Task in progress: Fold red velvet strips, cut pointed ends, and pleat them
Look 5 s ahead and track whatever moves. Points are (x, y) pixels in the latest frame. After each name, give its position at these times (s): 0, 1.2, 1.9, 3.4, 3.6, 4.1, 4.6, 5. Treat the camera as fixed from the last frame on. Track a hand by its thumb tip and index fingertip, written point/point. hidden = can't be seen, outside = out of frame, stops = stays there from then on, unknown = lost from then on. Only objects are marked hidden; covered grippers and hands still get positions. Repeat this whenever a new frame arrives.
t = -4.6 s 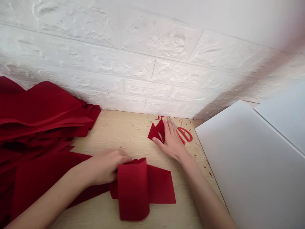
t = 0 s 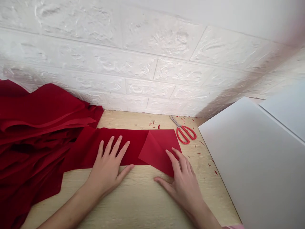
left hand: (131, 163)/(128, 142) (130, 165)/(127, 144) (129, 163)/(127, 144) (130, 162)/(124, 142) (130, 162)/(123, 142) (110, 148)/(100, 132) (101, 144)/(92, 130) (96, 144)/(90, 130)
right hand: (157, 175)/(166, 152) (179, 147)/(178, 143) (177, 145)/(178, 142) (173, 146)/(178, 137) (164, 142)/(166, 130) (160, 142)/(163, 130) stops

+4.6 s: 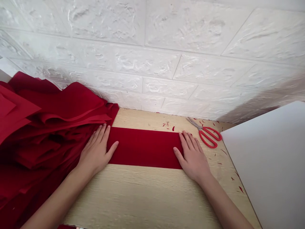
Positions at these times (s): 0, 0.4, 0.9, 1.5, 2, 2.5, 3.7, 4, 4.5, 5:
red velvet strip: (141, 148) (142, 147) (141, 151) (171, 152) (174, 154) (170, 165) (165, 164) (167, 165) (165, 165) (164, 164)
left hand: (116, 141)/(108, 126) (112, 140)/(107, 126) (159, 143)/(158, 130) (189, 128)/(181, 127) (175, 154)/(172, 135) (161, 136)/(161, 137) (155, 141)/(153, 132) (152, 137)/(150, 129) (149, 136)/(149, 131) (150, 136)/(149, 136)
right hand: (175, 147)/(179, 134) (175, 146)/(179, 133) (175, 147)/(179, 134) (235, 135)/(204, 133) (185, 126)/(187, 125) (181, 139)/(182, 132) (179, 138)/(178, 140) (180, 139)/(180, 142) stops

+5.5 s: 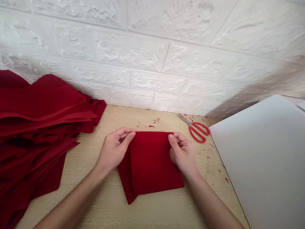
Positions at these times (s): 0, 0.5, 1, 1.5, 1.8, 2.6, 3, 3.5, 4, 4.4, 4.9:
red velvet strip: (152, 163) (153, 163) (152, 163) (153, 163) (152, 163) (152, 166) (150, 165) (159, 135) (147, 145) (146, 156) (140, 154)
left hand: (137, 132)/(136, 133) (138, 132)/(136, 134) (137, 131)/(136, 134) (136, 132)/(136, 133) (135, 131)/(135, 134) (138, 135)/(141, 138) (134, 133)/(137, 135) (152, 165)/(154, 152) (109, 127)/(100, 129) (112, 134)/(102, 137) (105, 131)/(96, 137)
right hand: (169, 134)/(168, 140) (169, 134)/(167, 139) (168, 133)/(168, 140) (168, 134)/(168, 140) (167, 134)/(167, 141) (154, 129)/(153, 126) (136, 130)/(143, 135) (170, 66)/(176, 85) (210, 125)/(207, 134) (202, 139)/(201, 147) (196, 138)/(196, 144)

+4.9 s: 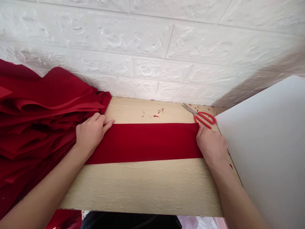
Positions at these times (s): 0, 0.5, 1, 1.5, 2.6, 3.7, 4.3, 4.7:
left hand: (112, 121)/(103, 126) (143, 131)/(136, 123) (137, 137)/(135, 121) (115, 133)/(114, 118) (97, 132)/(102, 122) (107, 141)/(100, 123) (105, 142)/(102, 121) (99, 147)/(108, 142)
right hand: (200, 127)/(200, 133) (201, 126)/(201, 135) (203, 126)/(199, 133) (201, 126)/(200, 133) (199, 128)/(194, 135) (168, 120)/(170, 122) (187, 136)/(191, 124) (187, 137)/(191, 123)

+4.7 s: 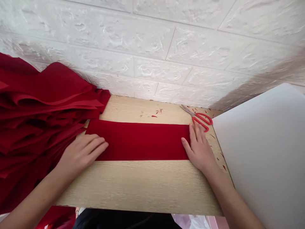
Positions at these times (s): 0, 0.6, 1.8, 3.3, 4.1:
red velvet strip: (142, 141) (142, 141) (142, 135) (143, 131) (143, 131)
left hand: (97, 144)/(106, 139) (81, 156)/(100, 151) (93, 151)/(103, 141) (84, 135)/(84, 133) (89, 136)/(88, 134)
right hand: (184, 138)/(189, 124) (181, 158)/(180, 145) (187, 144)/(183, 145) (191, 130)/(195, 127) (189, 127)/(193, 129)

